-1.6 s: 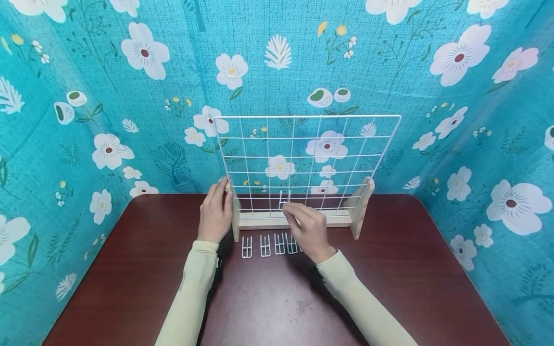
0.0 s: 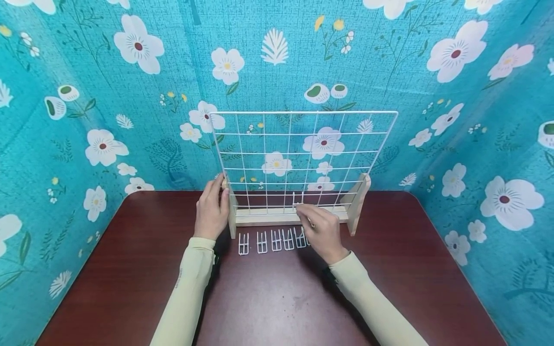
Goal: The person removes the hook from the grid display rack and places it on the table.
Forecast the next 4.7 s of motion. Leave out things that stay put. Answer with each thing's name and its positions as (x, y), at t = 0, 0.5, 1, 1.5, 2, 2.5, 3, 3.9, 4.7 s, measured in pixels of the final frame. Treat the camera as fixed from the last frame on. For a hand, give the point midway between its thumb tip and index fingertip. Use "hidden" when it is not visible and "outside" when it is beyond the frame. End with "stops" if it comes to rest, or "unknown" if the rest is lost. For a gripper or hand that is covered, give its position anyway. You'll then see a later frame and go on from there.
white metal double-prong hook: (298, 202) (304, 203) (308, 204) (313, 204) (316, 206) (320, 207) (322, 209) (324, 215) (324, 224)
right hand: (301, 210) (308, 210) (312, 211) (317, 210) (321, 211) (325, 214) (327, 214) (330, 218) (329, 223)

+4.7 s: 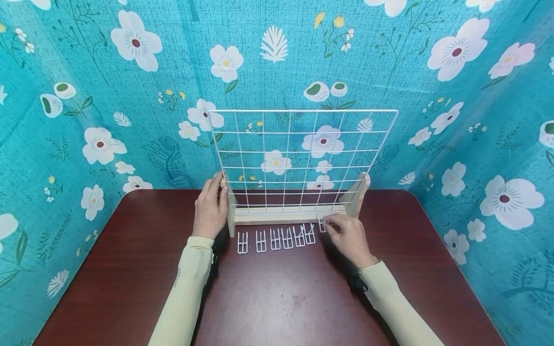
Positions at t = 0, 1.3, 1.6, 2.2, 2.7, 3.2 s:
white metal double-prong hook: (323, 223) (323, 232) stops

